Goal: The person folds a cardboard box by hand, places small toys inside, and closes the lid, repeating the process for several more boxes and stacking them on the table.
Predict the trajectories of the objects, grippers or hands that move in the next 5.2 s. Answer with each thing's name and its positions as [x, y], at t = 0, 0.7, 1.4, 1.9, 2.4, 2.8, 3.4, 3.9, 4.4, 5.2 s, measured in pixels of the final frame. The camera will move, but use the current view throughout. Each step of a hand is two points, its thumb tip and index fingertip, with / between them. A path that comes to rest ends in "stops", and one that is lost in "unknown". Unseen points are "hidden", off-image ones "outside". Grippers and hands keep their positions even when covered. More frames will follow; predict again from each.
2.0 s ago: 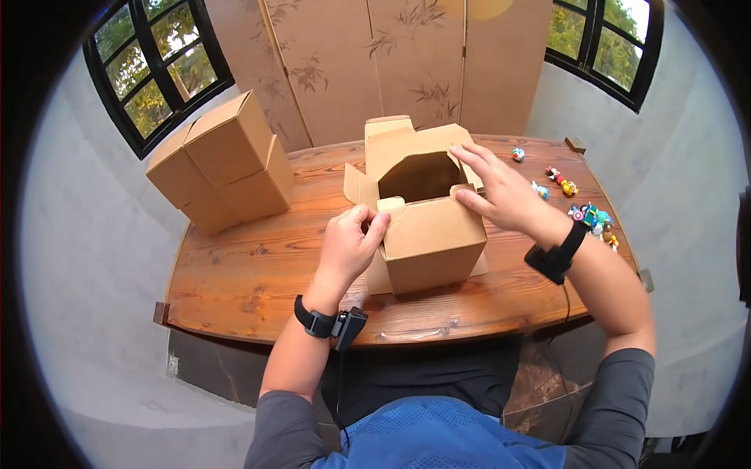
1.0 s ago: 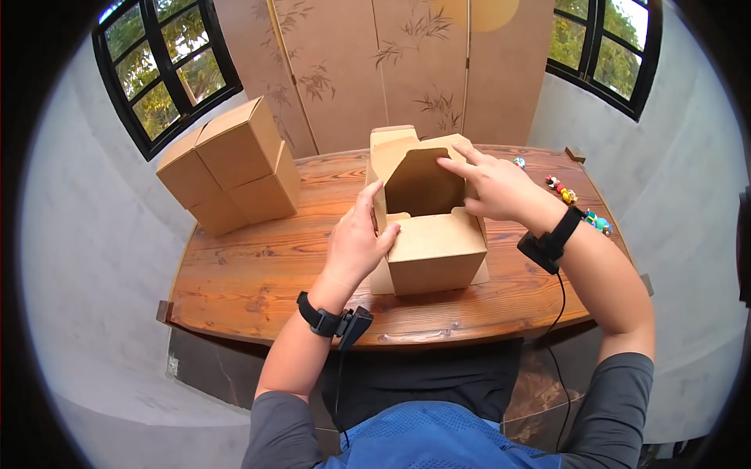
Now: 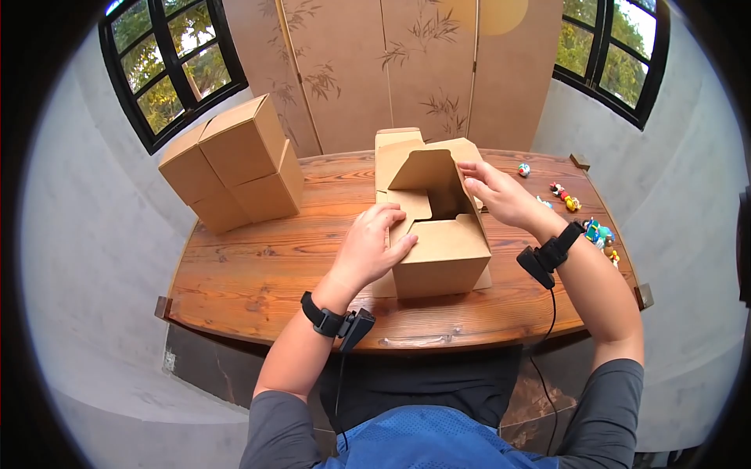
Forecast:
left hand: [411, 238]/[399, 216] [410, 246]/[402, 201] [431, 221]/[419, 191] [430, 232]/[422, 188] [424, 222]/[421, 189] [423, 220]/[422, 190] [423, 208]/[421, 189] [420, 209]/[424, 190] [418, 213]/[419, 186] [420, 202]/[420, 189]
right hand: [468, 181]/[461, 167] [463, 183]/[457, 176] [445, 231]/[449, 198] [452, 229]/[431, 195] [451, 225]/[433, 198] [451, 225]/[433, 198] [446, 221]/[432, 195] [440, 211]/[435, 198] [437, 210]/[439, 203] [435, 209]/[443, 204]

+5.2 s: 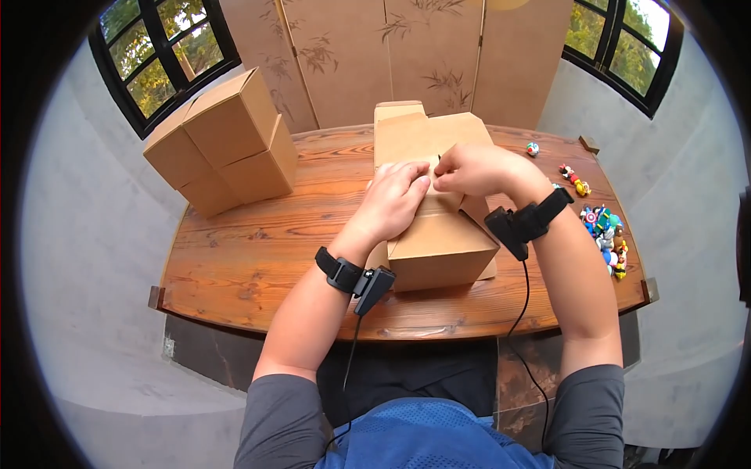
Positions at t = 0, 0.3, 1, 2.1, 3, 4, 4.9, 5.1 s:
brown cardboard box: [438, 232] [439, 228] [440, 230] [453, 249] [443, 218] [423, 213] stops
handful of small toy figures: hidden [589, 250] [589, 250] [589, 250] [589, 250] [589, 250] [563, 246] [563, 244]
left hand: [425, 182]/[424, 167] [421, 179]/[421, 167] [423, 180]/[422, 168] [329, 195]/[368, 175] [389, 218]/[364, 181] [368, 187]/[382, 192] [372, 191]/[384, 195] [375, 191]/[387, 195]
right hand: [441, 190]/[449, 184] [456, 186]/[448, 170] [455, 178]/[446, 172] [546, 176]/[499, 183] [500, 215]/[521, 187] [519, 231]/[522, 206] [562, 261]/[560, 229] [566, 259]/[566, 231]

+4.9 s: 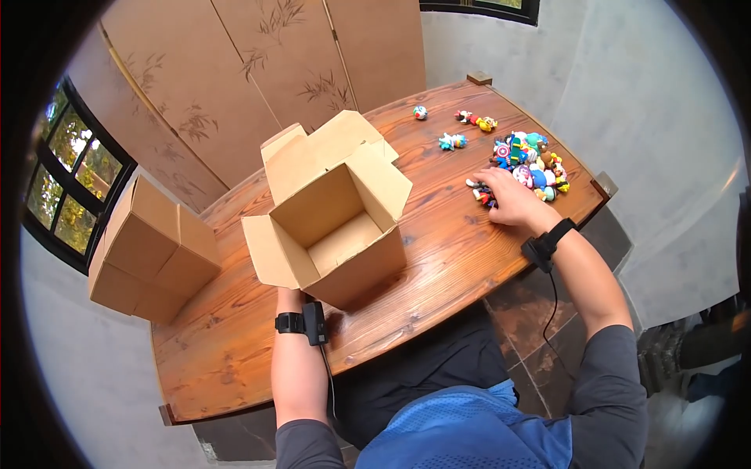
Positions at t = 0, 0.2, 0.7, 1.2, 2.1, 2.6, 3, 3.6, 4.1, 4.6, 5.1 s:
brown cardboard box: [336, 234] [336, 233] [337, 233] [338, 232] [346, 234] [352, 234] [354, 228] [343, 241] [355, 259] [351, 266] [335, 252]
handful of small toy figures: [485, 193] [485, 190] [481, 189] [454, 173] [324, 236] [321, 244] [323, 263] stops
left hand: [281, 235]/[294, 232] [283, 233]/[295, 231] [286, 227]/[297, 224] [289, 225]/[299, 222] [286, 228]/[293, 222] [292, 229]/[299, 224] [290, 228]/[292, 224] [287, 235]/[296, 228] [285, 248]/[305, 242] [298, 264]/[303, 246] [273, 232]/[279, 214]
right hand: [493, 207]/[475, 178] [496, 202]/[482, 176] [489, 203]/[481, 173] [459, 183]/[451, 163] [338, 253]/[333, 230] [333, 250]/[332, 222] [344, 172]/[349, 134] [339, 165]/[337, 146] [354, 217]/[335, 176] [361, 224]/[333, 189] [344, 203]/[328, 160]

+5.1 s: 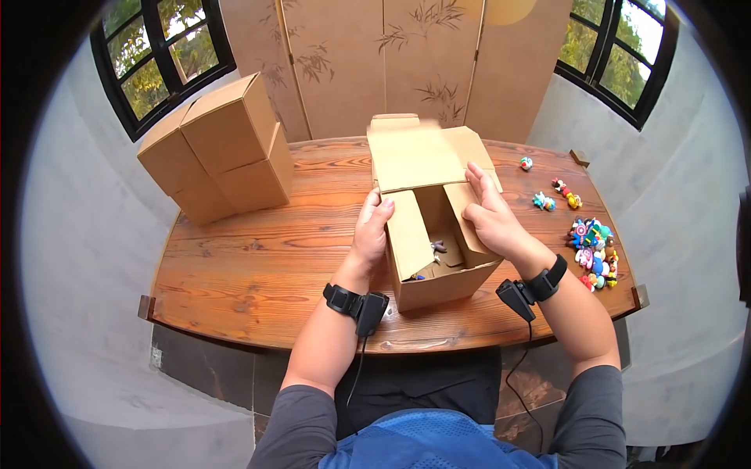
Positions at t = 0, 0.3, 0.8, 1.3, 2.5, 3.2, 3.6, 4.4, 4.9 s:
brown cardboard box: [435, 244] [438, 243] [446, 249] [448, 250] [438, 249] [358, 242] [314, 168] [312, 152] [312, 152]
brown cardboard box: [452, 147] [452, 147] [452, 147] [452, 147] [452, 147] [452, 147] [452, 147] [452, 147] [437, 159]
left hand: [390, 198]/[398, 185] [389, 198]/[394, 180] [405, 223]/[401, 212] [403, 230]/[414, 216] [416, 261]/[421, 221] [352, 309]/[338, 270] [301, 200]/[286, 186] [336, 215]/[321, 192] [387, 214]/[372, 199]
right hand: [467, 208]/[466, 165] [467, 209]/[493, 158] [487, 267]/[477, 214] [468, 266]/[457, 231] [451, 284]/[441, 236] [401, 301]/[408, 240] [331, 184]/[336, 170] [508, 189]/[513, 180] [491, 196]/[496, 183]

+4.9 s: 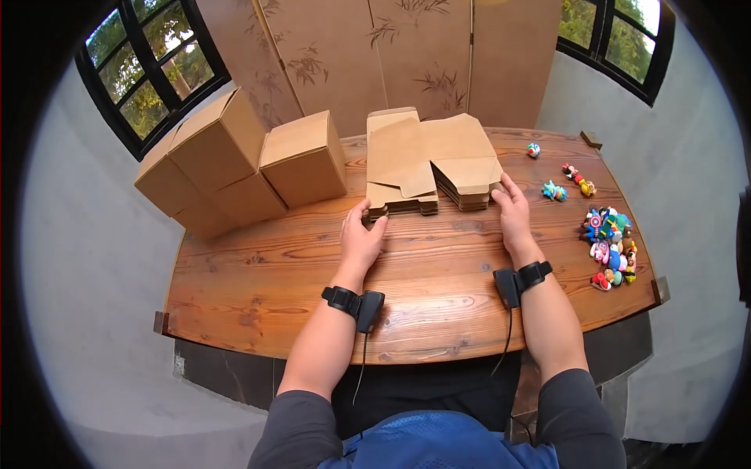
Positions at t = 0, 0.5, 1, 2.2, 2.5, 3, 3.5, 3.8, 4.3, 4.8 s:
brown cardboard box: [429, 156] [431, 166] [432, 168] [423, 175] [422, 173] [421, 171] [425, 237] [428, 247] [426, 253] [417, 242]
left hand: [383, 218]/[367, 203] [375, 215]/[370, 216] [395, 229]/[386, 200] [371, 217]/[372, 202] [369, 218]/[371, 205] [369, 218]/[370, 203] [344, 252]/[354, 248] [358, 268]/[366, 271] [368, 273]/[363, 281] [369, 259]/[355, 273]
right hand: [493, 190]/[500, 175] [507, 187]/[509, 182] [508, 192]/[517, 184] [461, 216]/[460, 203] [463, 217]/[459, 205] [473, 218]/[462, 205] [488, 249]/[500, 244] [484, 267]/[500, 265] [481, 274]/[486, 263] [482, 226]/[512, 177]

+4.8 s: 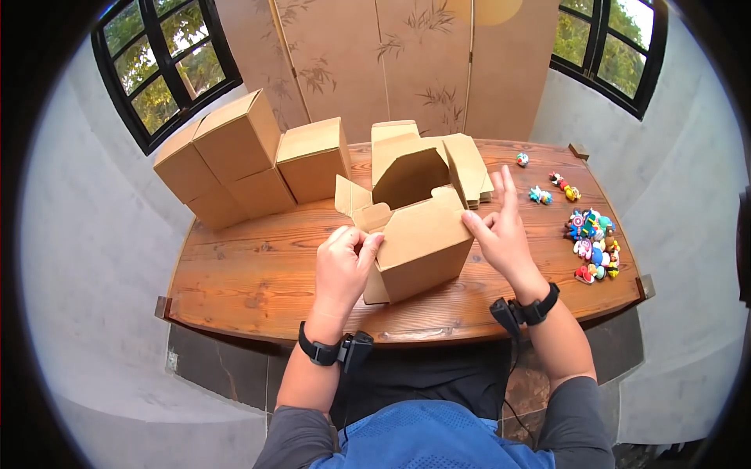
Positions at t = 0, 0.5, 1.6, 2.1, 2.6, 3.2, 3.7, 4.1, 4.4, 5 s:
brown cardboard box: [417, 229] [416, 231] [434, 251] [438, 256] [435, 261] stops
left hand: [378, 235]/[364, 248] [374, 238]/[361, 221] [412, 267]/[396, 246] [421, 249]/[395, 181] [412, 235]/[409, 184] [424, 242]/[426, 206] [423, 242]/[427, 206] [423, 237]/[427, 207] [425, 233]/[427, 209] [428, 228]/[427, 207]
right hand: [471, 211]/[496, 173] [467, 236]/[472, 222] [431, 186]/[446, 149] [450, 213]/[461, 161] [450, 240]/[449, 205] [446, 243]/[446, 209] [451, 242]/[447, 215] [445, 245]/[447, 217] [439, 259]/[442, 205] [438, 275]/[437, 218]

